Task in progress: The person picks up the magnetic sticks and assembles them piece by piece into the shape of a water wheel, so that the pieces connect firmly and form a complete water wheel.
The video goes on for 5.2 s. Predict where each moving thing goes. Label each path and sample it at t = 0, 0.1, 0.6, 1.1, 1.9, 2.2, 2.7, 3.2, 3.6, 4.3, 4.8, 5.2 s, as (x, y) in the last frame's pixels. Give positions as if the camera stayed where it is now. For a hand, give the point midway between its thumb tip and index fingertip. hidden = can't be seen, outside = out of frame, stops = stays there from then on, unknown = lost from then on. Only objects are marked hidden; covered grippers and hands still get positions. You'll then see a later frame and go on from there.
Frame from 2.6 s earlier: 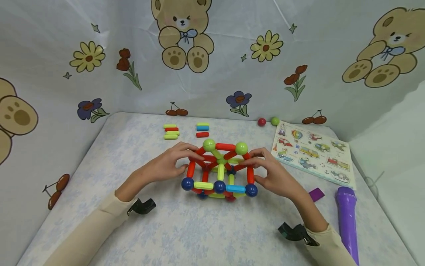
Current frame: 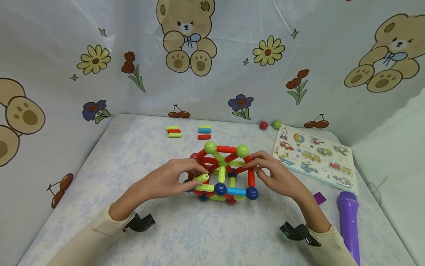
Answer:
lime green magnetic stick: (175, 135) (175, 135) (176, 136) (177, 136) (183, 138) (204, 154) (215, 181) stops
left hand: (206, 181) (205, 178) (190, 131) (182, 138) (186, 138) (206, 154) (218, 183) (215, 182) (214, 182) (200, 161) (196, 156) (198, 158)
right hand: (254, 171) (254, 171) (254, 170) (253, 170) (254, 171) (254, 171) (254, 171) (254, 171) (256, 169) (265, 124) (264, 127) (267, 122)

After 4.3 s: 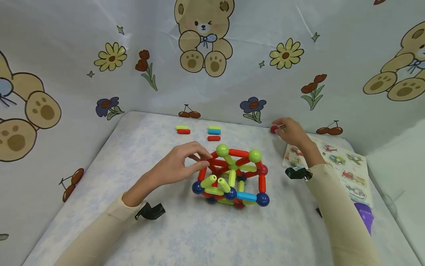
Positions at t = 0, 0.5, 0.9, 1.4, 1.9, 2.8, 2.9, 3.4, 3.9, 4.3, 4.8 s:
red magnetic stick: (184, 132) (184, 132) (184, 132) (184, 132) (184, 132) (184, 131) (185, 132) (186, 135) (225, 148) (246, 189) (244, 190)
red magnetic ball: (274, 129) (275, 130) (278, 128) (251, 144) (217, 174) (217, 178) stops
left hand: (212, 163) (207, 157) (209, 160) (209, 160) (209, 159) (190, 133) (190, 134) (191, 138) (231, 152) (255, 194) (253, 196)
right hand: (277, 128) (276, 131) (279, 127) (254, 146) (218, 177) (220, 181) (223, 179) (265, 148) (261, 155) stops

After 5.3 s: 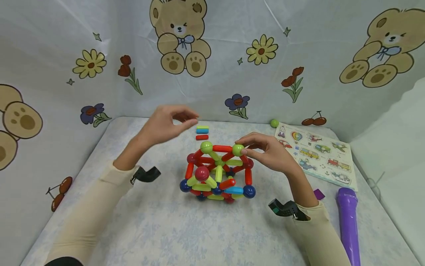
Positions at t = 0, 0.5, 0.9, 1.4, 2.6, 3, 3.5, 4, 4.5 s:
lime green magnetic stick: (170, 129) (170, 129) (170, 130) (190, 115) (246, 187) (244, 187) stops
lime green magnetic ball: (274, 123) (274, 123) (274, 123) (274, 123) (274, 123) (274, 123) (274, 123) (271, 128) (265, 121)
left hand: (200, 123) (179, 126) (177, 130) (194, 116) (249, 189) (246, 189) (237, 183) (195, 149) (195, 157)
right hand: (243, 149) (243, 149) (243, 149) (243, 149) (243, 149) (259, 132) (280, 121) (273, 126) (268, 121)

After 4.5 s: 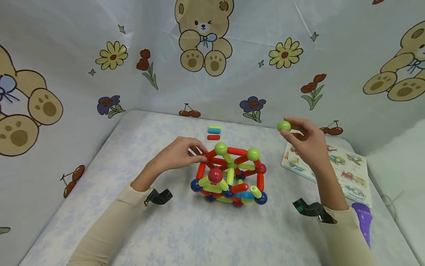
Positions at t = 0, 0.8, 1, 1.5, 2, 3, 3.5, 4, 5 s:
red magnetic stick: (213, 137) (213, 137) (213, 137) (214, 137) (207, 140) (236, 171) (235, 178) stops
lime green magnetic ball: (284, 127) (256, 182) (257, 182) (257, 181) (259, 183) (259, 184) (259, 183) (258, 182) (255, 182)
left hand: (209, 158) (209, 158) (209, 152) (218, 139) (209, 141) (237, 174) (237, 181) (238, 183) (219, 134)
right hand: (287, 126) (255, 186) (255, 186) (257, 187) (258, 188) (258, 186) stops

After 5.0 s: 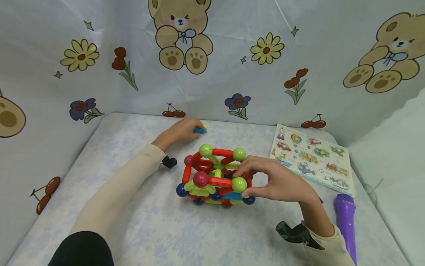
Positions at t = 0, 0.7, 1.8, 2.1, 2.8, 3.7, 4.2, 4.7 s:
blue magnetic stick: (200, 131) (190, 134) (204, 166) stops
lime green magnetic stick: (204, 127) (204, 127) (204, 127) (204, 127) (204, 127) (201, 128) (217, 119) (247, 167)
left hand: (205, 133) (194, 136) (205, 168) (205, 172) (202, 133) (204, 128) (219, 122) (248, 166)
right hand: (241, 187) (242, 188) (242, 188) (242, 187) (243, 187) (272, 167) (275, 162) (277, 160)

